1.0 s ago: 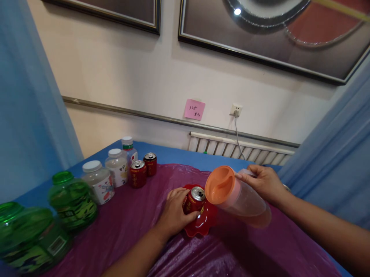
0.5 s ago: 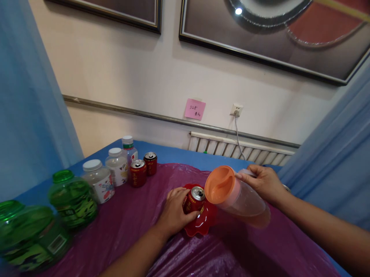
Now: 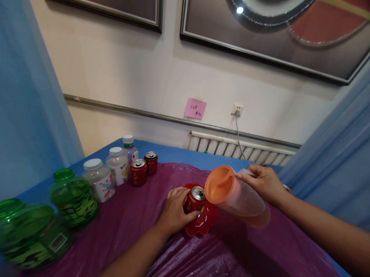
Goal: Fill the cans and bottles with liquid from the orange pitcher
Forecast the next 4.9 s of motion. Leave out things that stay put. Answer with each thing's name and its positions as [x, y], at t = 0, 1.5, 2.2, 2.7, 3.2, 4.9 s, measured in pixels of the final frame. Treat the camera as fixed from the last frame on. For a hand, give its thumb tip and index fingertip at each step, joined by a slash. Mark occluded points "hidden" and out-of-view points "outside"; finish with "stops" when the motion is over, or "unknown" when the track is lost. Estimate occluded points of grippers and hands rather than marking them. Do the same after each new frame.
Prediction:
clear pitcher with orange lid: [238, 197] [239, 195] [247, 196] stops
red can with silver top: [195, 200] [196, 198] [197, 196] [204, 203] [236, 215] [297, 213]
left hand: [196, 213]/[194, 194] [195, 210]/[192, 191] [197, 206]/[191, 187] [201, 214]/[195, 188] [200, 215]/[197, 186] [189, 197]/[190, 190]
right hand: [235, 174]/[252, 182] [261, 182]/[261, 194] [284, 199]/[282, 196] [202, 219]/[211, 190] [225, 231]/[233, 203] [173, 213]/[170, 195]

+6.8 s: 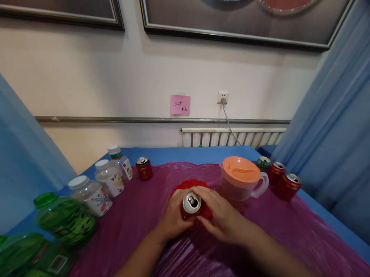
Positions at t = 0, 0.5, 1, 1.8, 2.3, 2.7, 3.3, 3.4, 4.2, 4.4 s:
clear pitcher with orange lid: [238, 181] [238, 181] [233, 186] stops
red can with silver top: [190, 207] [189, 197] [187, 192] [194, 196] stops
left hand: [197, 216]/[197, 193] [195, 206]/[189, 188] [193, 202]/[186, 189] [197, 211]/[192, 194] [197, 214]/[193, 196] stops
right hand: [203, 217]/[193, 190] [261, 178]/[262, 172] [253, 169]/[257, 180] [232, 162]/[248, 170] [227, 162]/[244, 169] stops

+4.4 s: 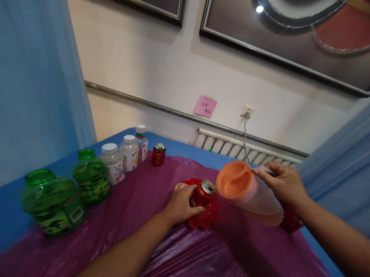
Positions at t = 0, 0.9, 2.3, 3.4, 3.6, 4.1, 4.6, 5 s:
clear pitcher with orange lid: [250, 193] [251, 194] [248, 195] [245, 183] stops
red can with silver top: [204, 194] [204, 194] [205, 194] [200, 189] [203, 192] [206, 195] [248, 207] [314, 232]
left hand: [204, 211]/[200, 194] [204, 212]/[200, 196] [204, 213]/[201, 194] [202, 202]/[198, 184] [204, 205]/[200, 185] [205, 206]/[204, 194] [200, 194]/[201, 181] [198, 189]/[196, 179]
right hand: [253, 169]/[264, 180] [253, 169]/[264, 180] [252, 171]/[265, 182] [277, 188]/[275, 189] [250, 204]/[255, 195] [202, 204]/[209, 184] [237, 214]/[248, 197] [301, 228]/[317, 228]

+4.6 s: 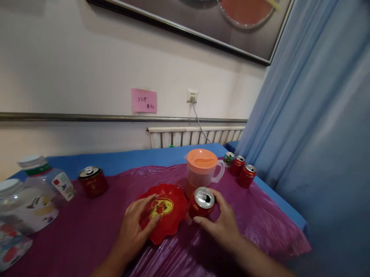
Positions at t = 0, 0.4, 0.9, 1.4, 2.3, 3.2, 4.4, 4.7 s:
red can with silver top: [202, 205] [263, 189] [262, 187] [245, 220] stops
red can with black rim: [93, 182] [93, 182] [93, 182] [93, 182] [91, 193] [160, 209] [158, 203] [160, 205]
left hand: [156, 214]/[156, 197] [153, 208]/[151, 196] [153, 207]/[151, 196] [151, 212]/[153, 202] [140, 218]/[143, 213] [163, 223]/[156, 199] [160, 219]/[154, 201] [162, 222]/[156, 206]
right hand: [195, 217]/[203, 192] [251, 191]/[262, 184] [253, 185]/[264, 181] unknown

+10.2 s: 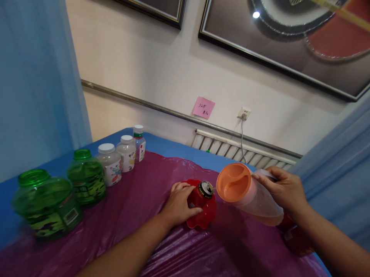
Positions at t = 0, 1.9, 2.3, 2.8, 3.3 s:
clear pitcher with orange lid: [250, 194] hidden [245, 188] stops
left hand: [200, 212]/[199, 192] [201, 206]/[198, 187] [200, 202]/[196, 183] [202, 203]/[198, 183] [203, 205]/[202, 185]

